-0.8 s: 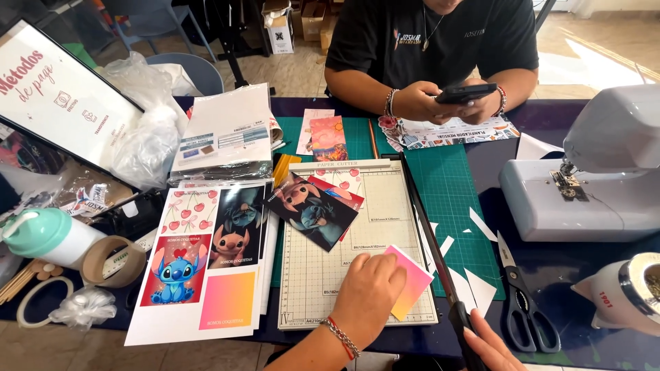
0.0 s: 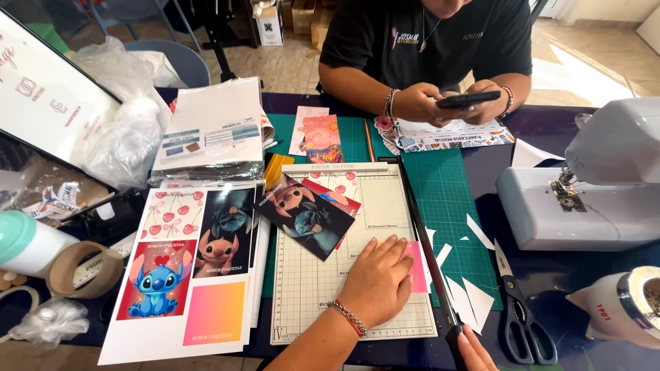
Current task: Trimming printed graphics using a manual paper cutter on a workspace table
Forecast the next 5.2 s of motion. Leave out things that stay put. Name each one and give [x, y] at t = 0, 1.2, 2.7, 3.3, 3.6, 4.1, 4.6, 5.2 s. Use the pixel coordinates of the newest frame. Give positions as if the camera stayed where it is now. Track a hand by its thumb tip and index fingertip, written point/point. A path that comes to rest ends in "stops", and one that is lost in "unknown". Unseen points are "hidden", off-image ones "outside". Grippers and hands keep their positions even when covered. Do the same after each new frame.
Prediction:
pink-yellow gradient card: [408, 267] [407, 266] [407, 268] [397, 267] [400, 278] [407, 263] stops
black paper cutter blade arm: [432, 265] [431, 266] [427, 270] [438, 269] [445, 280] [432, 258] [434, 269] [435, 270]
left hand: [410, 275]/[411, 261] [415, 282]/[412, 259] [417, 286]/[411, 261] [399, 277]/[388, 264] [409, 281]/[415, 260] [421, 282]/[417, 242] stops
right hand: outside/[456, 340] outside/[454, 344] outside/[451, 342] [457, 370]/[460, 339] outside/[477, 337] [457, 330]/[461, 312] outside/[460, 339] outside/[460, 341]

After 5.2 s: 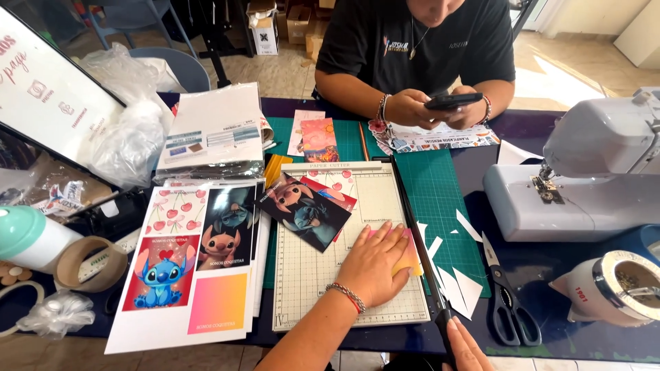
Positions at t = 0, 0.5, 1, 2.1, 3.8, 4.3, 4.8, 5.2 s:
pink-yellow gradient card: [400, 255] [401, 253] [401, 251] [400, 253] [398, 255] [329, 222] [310, 207] [309, 206]
black paper cutter blade arm: [425, 259] [419, 253] [416, 246] [392, 244] [418, 252] [417, 233] stops
white paper scraps: [452, 276] [452, 276] [452, 276] [452, 276] [452, 276] [452, 276] [446, 253] [457, 224]
left hand: [410, 268]/[409, 233] [410, 268]/[408, 234] [415, 264]/[410, 233] [414, 266]/[409, 234] [417, 278]/[411, 254] [341, 290]/[358, 277] [342, 238]/[342, 213] [350, 298]/[344, 267]

